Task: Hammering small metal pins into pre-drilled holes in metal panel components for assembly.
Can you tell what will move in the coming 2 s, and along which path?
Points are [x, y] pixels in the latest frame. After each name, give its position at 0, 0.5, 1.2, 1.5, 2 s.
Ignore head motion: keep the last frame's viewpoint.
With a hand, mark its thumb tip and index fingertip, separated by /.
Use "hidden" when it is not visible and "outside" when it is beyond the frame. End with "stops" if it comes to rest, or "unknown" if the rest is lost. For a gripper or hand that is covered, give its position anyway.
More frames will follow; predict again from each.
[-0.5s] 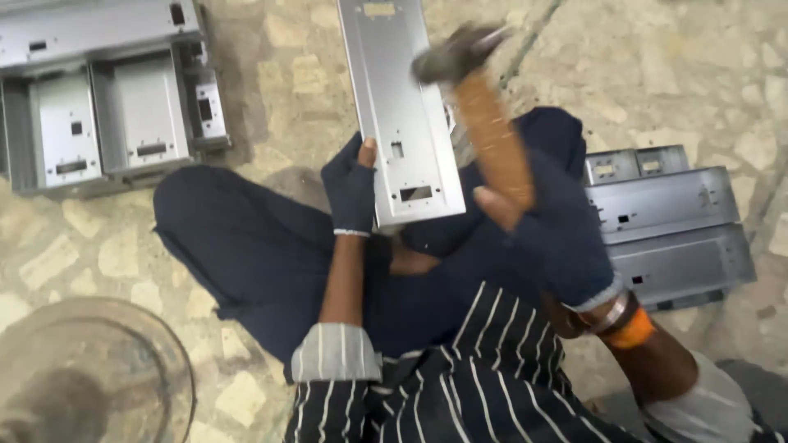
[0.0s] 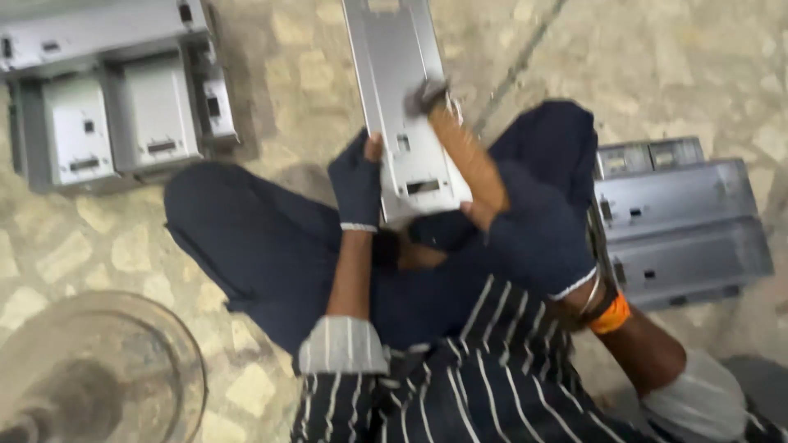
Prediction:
long silver metal panel: [404, 101] [403, 105] [404, 105] [406, 114] [380, 73]
wooden-handled hammer: [461, 148] [457, 154] [466, 77] [459, 82] hidden
left hand: [375, 140]/[375, 137] [374, 144]/[371, 136] [371, 145]/[369, 136] [374, 147]/[370, 133] [360, 167]/[386, 137]
right hand: [459, 212]/[475, 196] [461, 205]/[477, 197] [484, 109]/[482, 90] [439, 105]/[440, 107] [439, 86]/[433, 34]

